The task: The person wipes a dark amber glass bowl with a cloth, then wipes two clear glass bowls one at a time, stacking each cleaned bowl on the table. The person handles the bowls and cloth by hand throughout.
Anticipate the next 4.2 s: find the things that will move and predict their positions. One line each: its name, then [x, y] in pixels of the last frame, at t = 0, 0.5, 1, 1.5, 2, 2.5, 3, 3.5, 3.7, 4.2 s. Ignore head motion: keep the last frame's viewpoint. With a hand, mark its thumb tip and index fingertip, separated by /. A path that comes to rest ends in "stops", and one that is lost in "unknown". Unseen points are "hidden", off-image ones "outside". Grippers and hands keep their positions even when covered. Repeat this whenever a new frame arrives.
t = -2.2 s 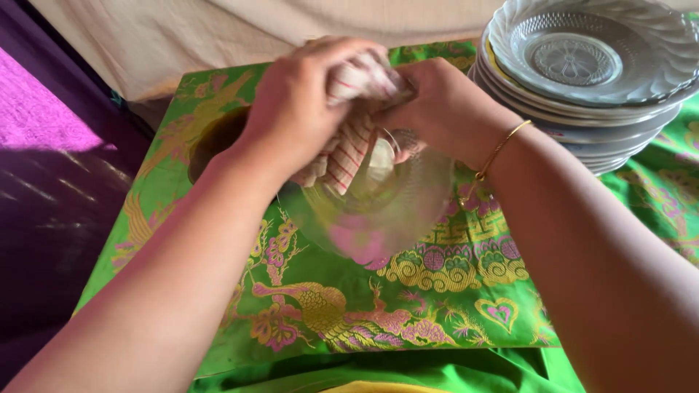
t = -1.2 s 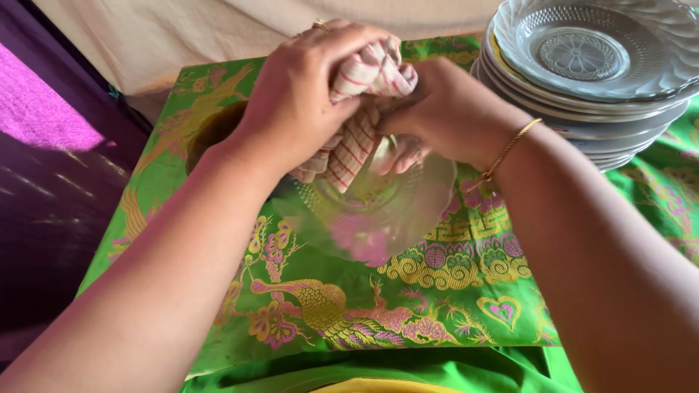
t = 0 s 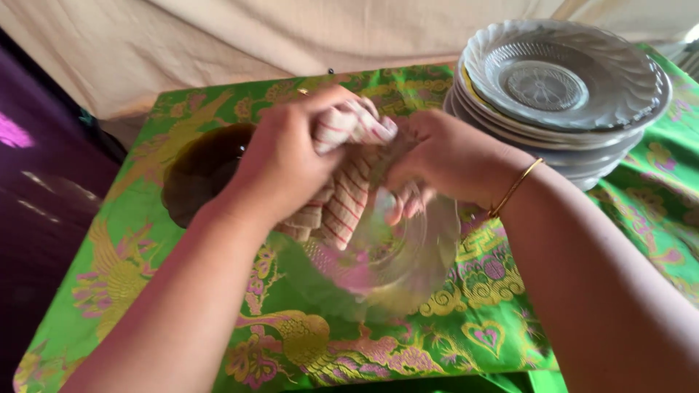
clear glass bowl: [366, 229] [364, 174] [367, 198] [356, 208] [345, 162] [372, 210] [342, 157] [354, 175] [335, 143] [338, 165]
red and white checked cloth: [343, 169] [297, 152] [310, 164] [336, 162] [288, 166] [336, 167] [291, 145] [307, 144] [272, 136] [302, 132]
left hand: [353, 144]/[362, 112] [311, 119]/[294, 86] [312, 137]/[308, 104] [341, 140]/[344, 94] [284, 122]/[271, 125] [347, 151]/[351, 106] [290, 101]/[270, 103] [322, 122]/[303, 90] [267, 79]/[230, 72] [316, 103]/[300, 63]
right hand: [390, 185]/[376, 178] [403, 161]/[365, 127] [383, 154]/[351, 130] [382, 186]/[359, 163] [385, 167]/[364, 127] [390, 187]/[364, 167] [376, 150]/[361, 120] [372, 154]/[351, 133] [374, 126]/[359, 89] [366, 145]/[351, 141]

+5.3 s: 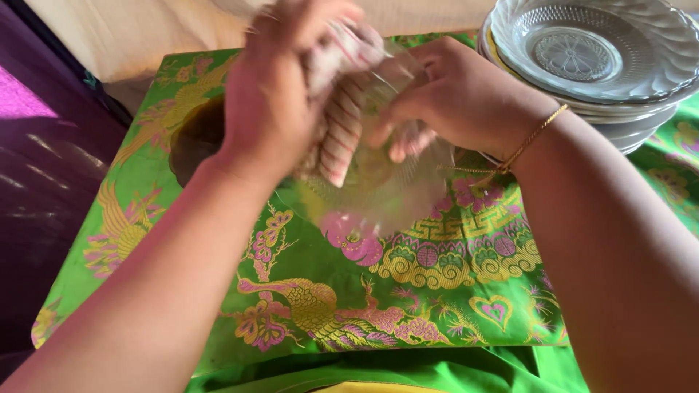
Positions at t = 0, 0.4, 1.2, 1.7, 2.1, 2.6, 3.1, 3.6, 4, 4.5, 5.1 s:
clear glass bowl: [363, 142] [322, 137] [319, 122] [319, 122] [362, 105] [348, 100] [374, 164] [383, 186] [392, 182] [365, 142] [388, 172]
red and white checked cloth: [339, 98] [355, 115] [319, 87] [330, 112] [354, 153] [271, 150] [299, 79] [317, 121] [297, 144] [258, 144] [279, 176]
left hand: [334, 50]/[355, 22] [370, 64]/[368, 11] [325, 49]/outside [341, 83]/[320, 50] [346, 180]/[371, 126] [280, 148]/[289, 103] [332, 67]/[312, 41] [361, 128]/[353, 64] [342, 123]/[339, 78] [285, 82]/[291, 70] [318, 121]/[324, 102]
right hand: [391, 124]/[368, 96] [379, 149]/[350, 123] [360, 146]/[336, 70] [380, 76]/[357, 61] [428, 42]/[385, 55] [439, 96]/[419, 107] [420, 91]/[404, 88] [402, 102]/[381, 93] [382, 102]/[369, 108] [423, 77]/[401, 107] [376, 96]/[370, 112]

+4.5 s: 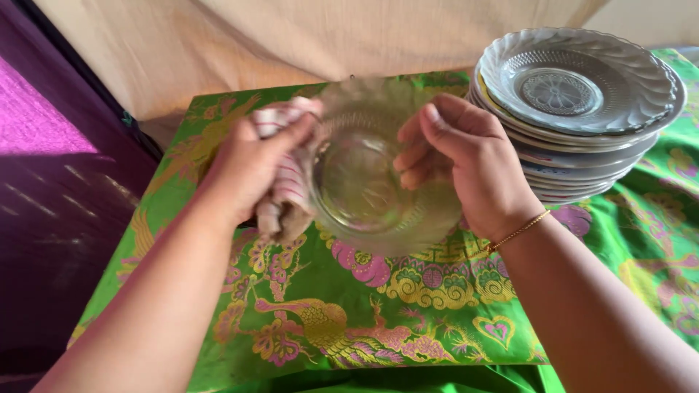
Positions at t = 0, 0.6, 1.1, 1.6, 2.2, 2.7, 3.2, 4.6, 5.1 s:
clear glass bowl: [377, 169] [397, 194] [399, 181] [418, 188] [386, 176] [396, 187] [393, 182] [394, 170] [380, 142]
red and white checked cloth: [286, 172] [304, 199] [319, 183] [327, 192] [319, 165] [314, 188] [313, 180] [306, 174] [293, 185]
left hand: [310, 123]/[314, 111] [337, 153]/[341, 137] [355, 135]/[358, 86] [370, 153]/[378, 124] [361, 119]/[364, 60] [359, 145]/[374, 103] [355, 126]/[349, 70] [343, 126]/[347, 69] [293, 117]/[295, 105]
right hand: [423, 116]/[406, 140] [385, 131]/[380, 144] [410, 120]/[406, 149] [410, 122]/[415, 152] [403, 115]/[400, 141] [394, 132]/[390, 131] [400, 119]/[398, 146] [390, 102]/[403, 141] [448, 78]/[435, 118]

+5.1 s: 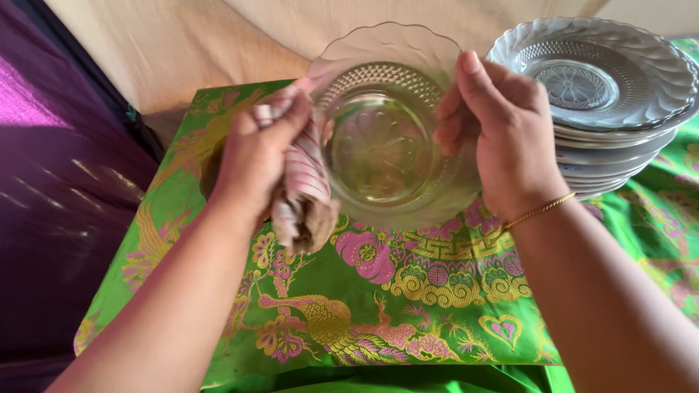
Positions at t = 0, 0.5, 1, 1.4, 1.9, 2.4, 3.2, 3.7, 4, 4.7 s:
clear glass bowl: [391, 131] [402, 172] [379, 146] [388, 138] [391, 167] [407, 180] [393, 158] [404, 182] [381, 123] [378, 138]
red and white checked cloth: [300, 175] [303, 169] [300, 178] [305, 183] [313, 182] [329, 183] [311, 163] [319, 181] [294, 157] [297, 160]
left hand: [300, 104]/[303, 92] [342, 101]/[353, 95] [286, 105]/[297, 111] [313, 108]/[314, 82] [338, 119]/[337, 103] [377, 120]/[387, 54] [349, 90]/[343, 39] [366, 114]/[380, 66] [304, 76]/[305, 39] [306, 76]/[318, 65]
right hand: [465, 63]/[450, 106] [394, 96]/[407, 142] [435, 122]/[426, 141] [449, 118]/[446, 131] [411, 146]/[402, 124] [407, 123]/[411, 150] [414, 105]/[414, 136] [403, 130]/[409, 145] [440, 85]/[428, 112] [429, 91]/[414, 100]

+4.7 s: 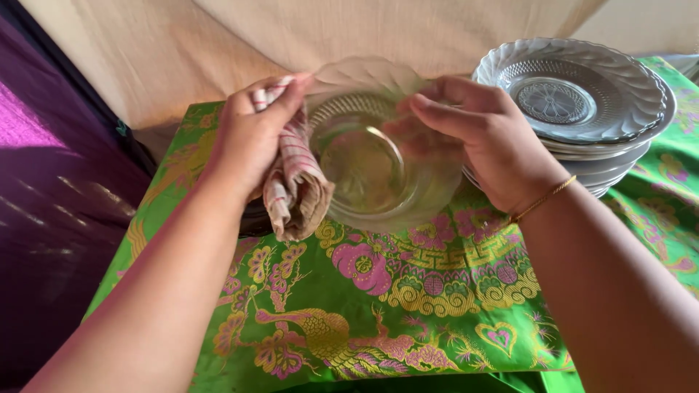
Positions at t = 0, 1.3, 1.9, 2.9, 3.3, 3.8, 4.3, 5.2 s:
clear glass bowl: [374, 147] [386, 178] [375, 142] [378, 156] [365, 159] [346, 145] [361, 149] [287, 171]
red and white checked cloth: [295, 169] [316, 178] [288, 166] [310, 154] [349, 179] [289, 217] [311, 234] [340, 261]
left hand: [304, 89]/[315, 78] [363, 104]/[377, 55] [304, 92]/[312, 64] [305, 79]/[285, 60] [361, 106]/[359, 94] [304, 142]/[324, 146] [303, 160]/[301, 157] [232, 193]/[227, 185]
right hand: [422, 103]/[407, 111] [393, 108]/[390, 131] [422, 78]/[405, 113] [436, 79]/[424, 116] [416, 94]/[406, 126] [334, 170]/[339, 165] [412, 151]/[432, 111] [331, 163]/[348, 134]

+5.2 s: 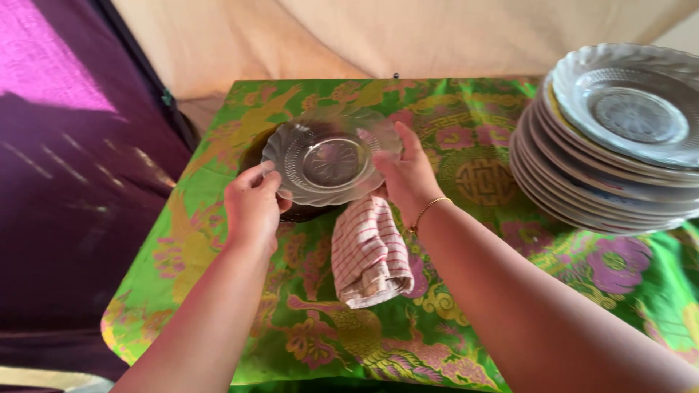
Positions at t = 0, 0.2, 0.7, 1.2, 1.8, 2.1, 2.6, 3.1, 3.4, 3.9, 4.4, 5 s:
clear glass bowl: [331, 157] [311, 160] [293, 165] [292, 172] [298, 171] stops
left hand: [276, 174]/[271, 166] [256, 178]/[251, 170] [240, 183]/[230, 177] [243, 195]/[229, 186] [249, 196]/[235, 190] [253, 196]/[237, 192] [256, 199]/[237, 191] [258, 191]/[238, 187] [252, 189]/[223, 186] [463, 142]/[478, 125] [614, 72]/[558, 74] [604, 93]/[580, 88]
right hand: [379, 154]/[399, 126] [357, 163]/[378, 143] [343, 174]/[356, 149] [339, 183]/[355, 149] [343, 185]/[360, 150] [336, 189]/[359, 150] [334, 198]/[355, 153] [335, 195]/[355, 157] [400, 149]/[392, 139] [641, 91]/[628, 75] outside outside

